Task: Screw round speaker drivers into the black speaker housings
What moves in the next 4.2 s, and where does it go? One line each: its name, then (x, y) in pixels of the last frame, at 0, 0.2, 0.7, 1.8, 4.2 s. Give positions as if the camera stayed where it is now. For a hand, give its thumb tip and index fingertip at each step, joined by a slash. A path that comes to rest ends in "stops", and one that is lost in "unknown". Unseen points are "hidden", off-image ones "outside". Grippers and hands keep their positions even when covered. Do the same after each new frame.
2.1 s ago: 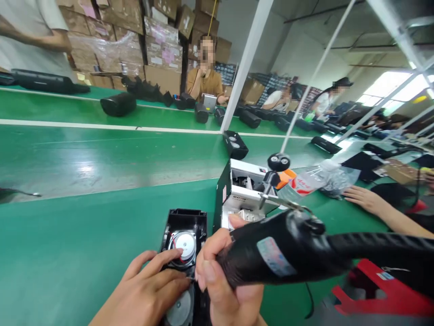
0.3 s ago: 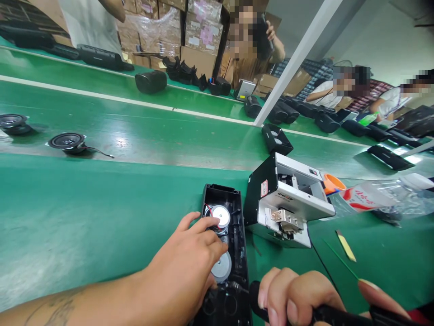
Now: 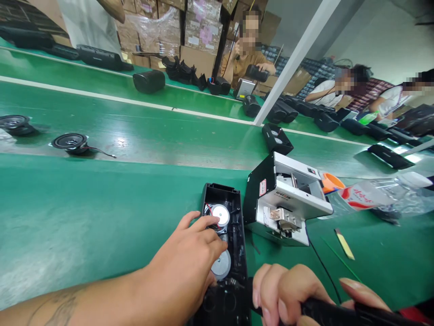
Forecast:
black electric screwdriver: hidden (337, 315) outside hidden (347, 230)
black speaker housing with round drivers: (222, 254) (222, 254) (222, 254) (217, 243) (198, 273)
left hand: (204, 278)/(226, 256) (203, 276)/(227, 255) (204, 277)/(227, 256) (239, 238)/(235, 239) (186, 284)/(202, 240)

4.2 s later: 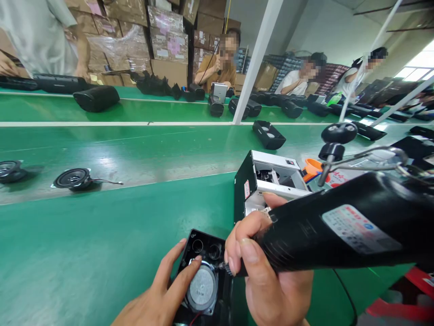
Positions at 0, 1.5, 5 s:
black electric screwdriver: (325, 231) (329, 240) outside
black speaker housing with round drivers: (199, 299) (202, 301) (220, 284)
left hand: (188, 316)/(198, 260) (196, 322)/(201, 260) (250, 215)/(254, 225)
right hand: (241, 244)/(246, 230) (242, 250)/(239, 241) (358, 295)/(403, 258)

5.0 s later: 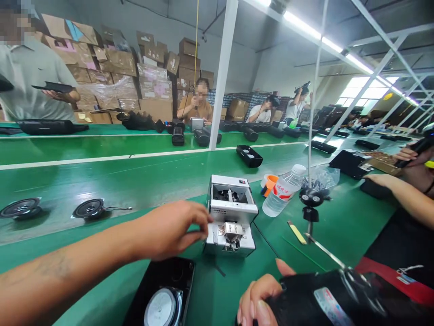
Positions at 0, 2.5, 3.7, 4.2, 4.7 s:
black electric screwdriver: (315, 301) (284, 233) hidden hidden (206, 259)
black speaker housing with round drivers: (161, 303) (161, 303) (149, 298) (153, 291) (156, 296)
left hand: (202, 233)/(205, 241) (192, 258)/(192, 271) (153, 281)/(172, 271) (153, 282)/(172, 272) (156, 288)/(173, 270)
right hand: (264, 284)/(287, 248) (253, 215)/(279, 201) unknown

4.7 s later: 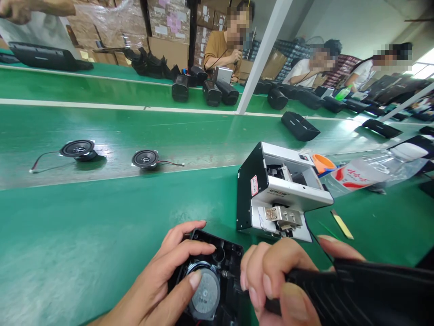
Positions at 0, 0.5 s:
black electric screwdriver: (336, 294) (385, 295)
black speaker housing with round drivers: (205, 292) (207, 302)
left hand: (196, 271)/(214, 252) (195, 278)/(207, 239)
right hand: (287, 281)/(328, 242) (247, 274)/(243, 266)

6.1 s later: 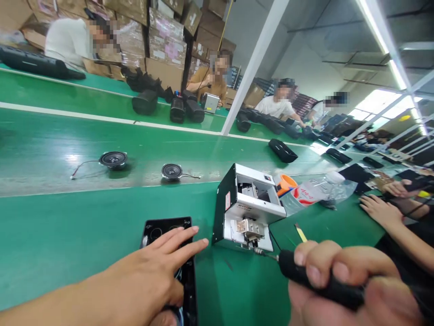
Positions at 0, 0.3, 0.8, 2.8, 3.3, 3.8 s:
black electric screwdriver: (336, 288) (365, 262) (383, 257) hidden hidden hidden
black speaker housing with round drivers: (170, 281) (169, 276) (171, 278) (170, 297) stops
left hand: (163, 317)/outside (174, 305)/(172, 312) (181, 293)/(183, 309) outside/(179, 302) outside outside
right hand: (382, 276)/(353, 294) (320, 229)/(386, 219) (300, 221)/(352, 206) unknown

